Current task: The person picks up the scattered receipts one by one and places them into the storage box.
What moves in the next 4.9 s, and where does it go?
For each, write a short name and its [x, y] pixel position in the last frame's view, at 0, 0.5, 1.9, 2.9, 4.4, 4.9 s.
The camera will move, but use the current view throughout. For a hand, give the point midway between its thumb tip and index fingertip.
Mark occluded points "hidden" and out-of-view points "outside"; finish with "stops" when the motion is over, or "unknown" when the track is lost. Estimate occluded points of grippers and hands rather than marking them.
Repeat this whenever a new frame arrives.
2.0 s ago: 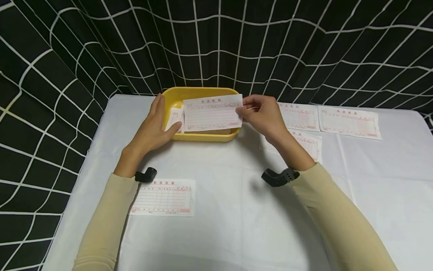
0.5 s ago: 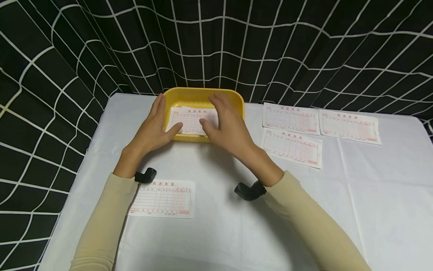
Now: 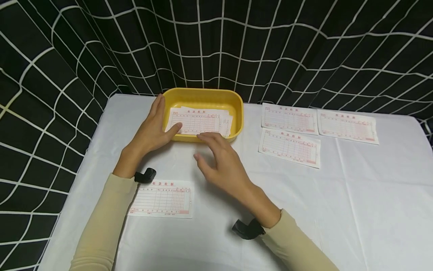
white receipt with red print: [161, 199] [161, 199] [159, 204] [183, 196] [220, 118] [208, 116]
right hand: [208, 145] [198, 174] [195, 191] [217, 179] [256, 115] [242, 111]

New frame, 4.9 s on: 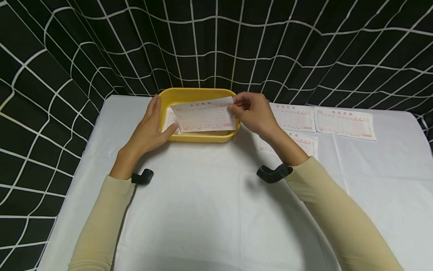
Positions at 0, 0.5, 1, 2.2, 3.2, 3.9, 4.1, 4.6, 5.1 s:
white receipt with red print: [205, 115] [196, 122] [199, 126] stops
right hand: [238, 110] [229, 115] [240, 115] [295, 130] [308, 142] [309, 142] [308, 144] [311, 147] [315, 145]

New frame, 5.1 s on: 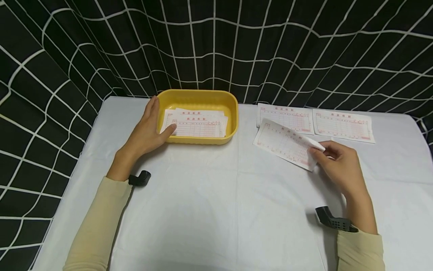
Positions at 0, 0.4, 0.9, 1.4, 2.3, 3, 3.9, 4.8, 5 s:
white receipt with red print: [287, 145] [288, 144] [287, 142] [286, 141] [281, 136] [250, 115] [200, 113] [191, 123] [191, 123]
right hand: [313, 148] [314, 147] [314, 146] [314, 144] [313, 140] [283, 120] [232, 109] [223, 102] [233, 104]

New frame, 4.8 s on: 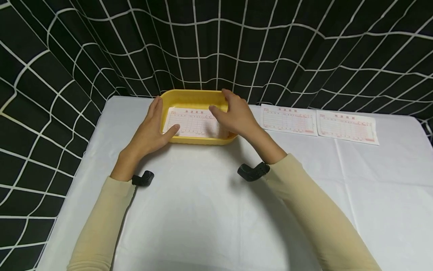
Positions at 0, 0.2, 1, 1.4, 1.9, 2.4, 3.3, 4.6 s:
white receipt with red print: [289, 120] [289, 120] [289, 120] [289, 120] [289, 120] [289, 120] [286, 118] [285, 109]
right hand: [226, 102] [236, 105] [290, 113] [298, 116] [302, 117] [302, 118] [304, 119] [311, 115]

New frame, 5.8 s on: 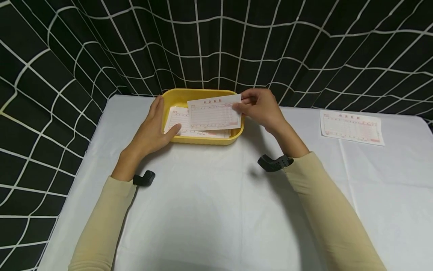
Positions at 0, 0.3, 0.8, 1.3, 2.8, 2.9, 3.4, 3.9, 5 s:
white receipt with red print: [214, 113] [201, 125] stops
right hand: [244, 107] [245, 102] [275, 100] [310, 108] [359, 122] [363, 123] [368, 125] unknown

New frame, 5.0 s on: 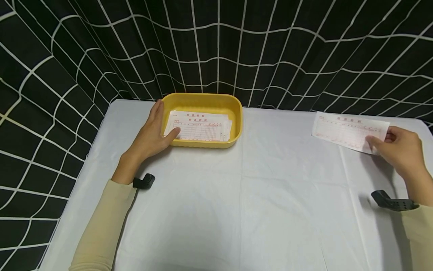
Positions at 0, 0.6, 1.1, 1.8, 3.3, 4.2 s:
white receipt with red print: [350, 132] [337, 130] [307, 121] [243, 114] [200, 129] [200, 129]
right hand: [370, 137] [363, 132] [336, 122] [278, 113] [287, 123] [308, 137]

